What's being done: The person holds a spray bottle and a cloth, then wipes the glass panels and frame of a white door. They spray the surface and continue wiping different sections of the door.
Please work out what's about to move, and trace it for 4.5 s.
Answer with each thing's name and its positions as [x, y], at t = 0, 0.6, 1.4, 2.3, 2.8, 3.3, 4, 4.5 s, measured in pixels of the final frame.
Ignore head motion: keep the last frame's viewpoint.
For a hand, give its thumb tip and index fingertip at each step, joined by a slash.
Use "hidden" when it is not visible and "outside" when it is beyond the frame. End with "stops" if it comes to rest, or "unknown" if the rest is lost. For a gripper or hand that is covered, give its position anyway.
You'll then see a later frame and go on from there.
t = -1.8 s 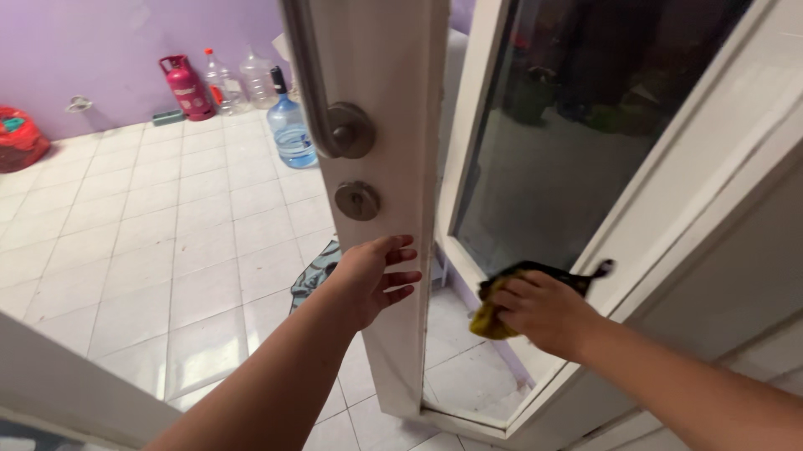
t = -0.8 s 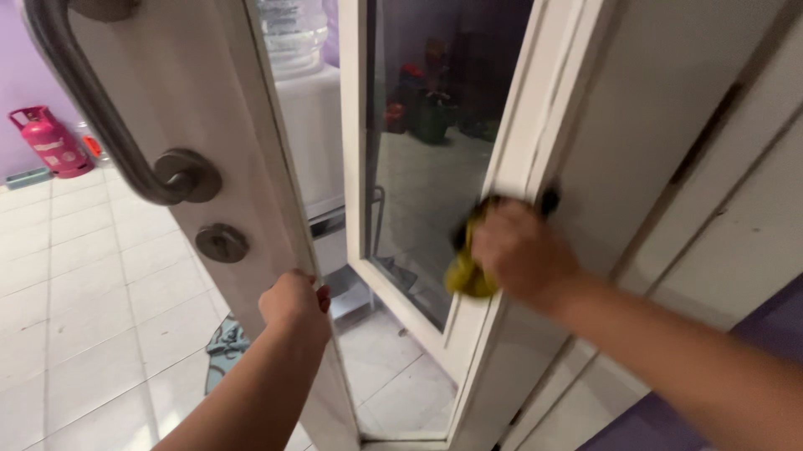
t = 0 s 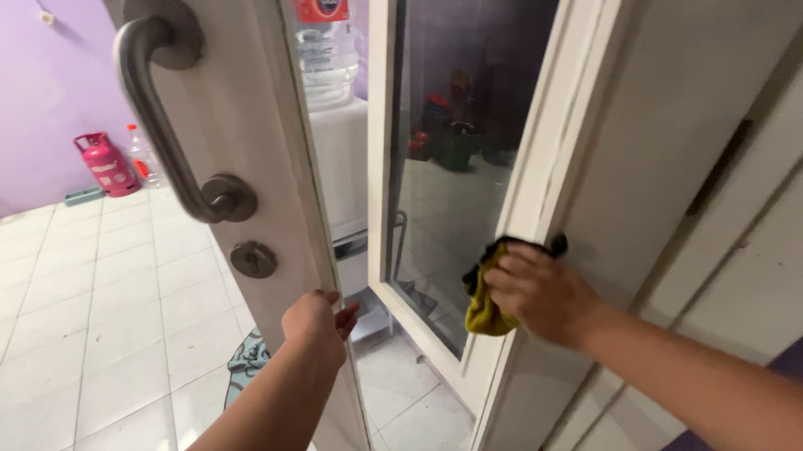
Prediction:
yellow and black cloth: [497, 286] [513, 236] [626, 249] [583, 195] [507, 206] [357, 241] [384, 210] [372, 294]
left hand: [321, 298]/[331, 295] [335, 296]/[336, 296] [403, 293]/[404, 296] [454, 285]/[464, 289] [409, 307]/[421, 307] [288, 355]/[304, 351] [236, 329]/[250, 325] [229, 360]/[243, 357]
right hand: [497, 293]/[495, 291] [528, 252]/[522, 251] [649, 281]/[657, 234] [579, 234]/[581, 191] [492, 241]/[474, 199] [346, 271]/[320, 240] [363, 259]/[350, 214] [372, 330]/[340, 311]

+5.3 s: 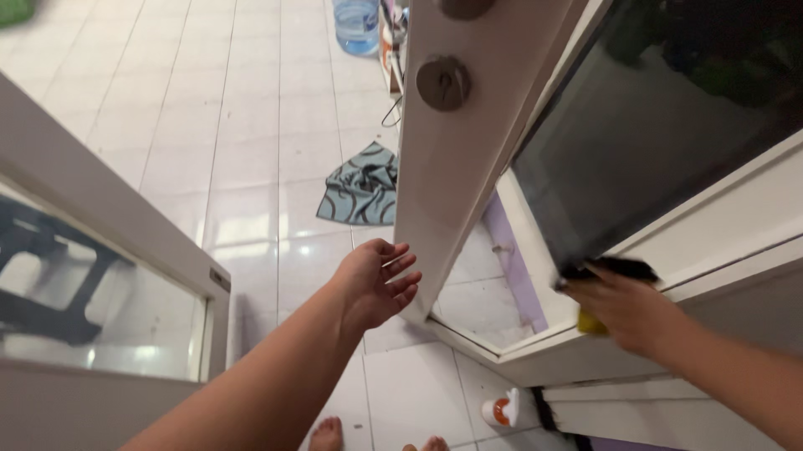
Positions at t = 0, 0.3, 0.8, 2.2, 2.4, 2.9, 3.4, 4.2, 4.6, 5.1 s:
yellow and black cloth: [600, 291] [522, 247] [510, 290] [596, 288] [634, 299] [637, 299] [558, 228] [549, 296] [509, 298] [495, 298]
left hand: [391, 250]/[404, 250] [401, 272]/[415, 270] [389, 285]/[402, 282] [441, 284]/[455, 284] [449, 275]/[464, 276] [438, 266]/[455, 266] [421, 262]/[442, 258] [370, 276]/[385, 270] [394, 283]/[410, 280] [374, 312]/[389, 306]
right hand: [604, 316]/[571, 293] [528, 278]/[519, 273] [529, 308]/[522, 295] [630, 315]/[591, 278] [660, 327]/[634, 303] [652, 335]/[628, 299] [588, 263]/[562, 207] [573, 315]/[547, 293] [536, 314]/[518, 298] [528, 318]/[496, 286]

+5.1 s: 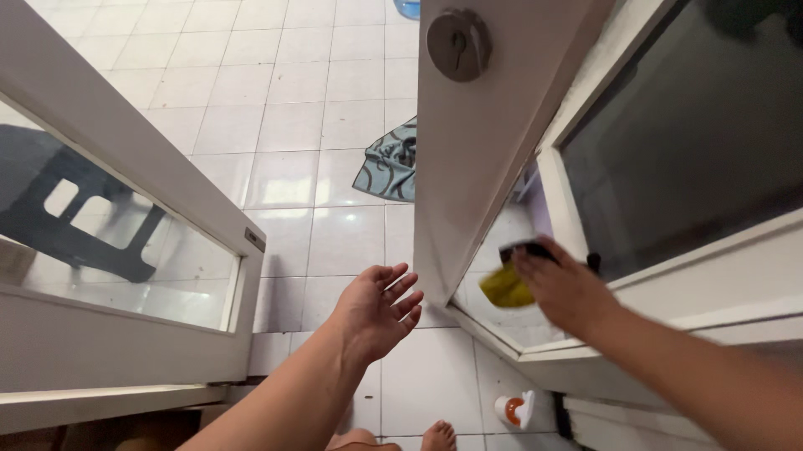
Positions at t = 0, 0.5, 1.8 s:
yellow and black cloth: [519, 276] [525, 315] [666, 337]
left hand: [389, 275]/[405, 270] [407, 290]/[423, 290] [706, 342]/[696, 327]
right hand: [554, 300]/[522, 263] [547, 320]/[539, 300] outside

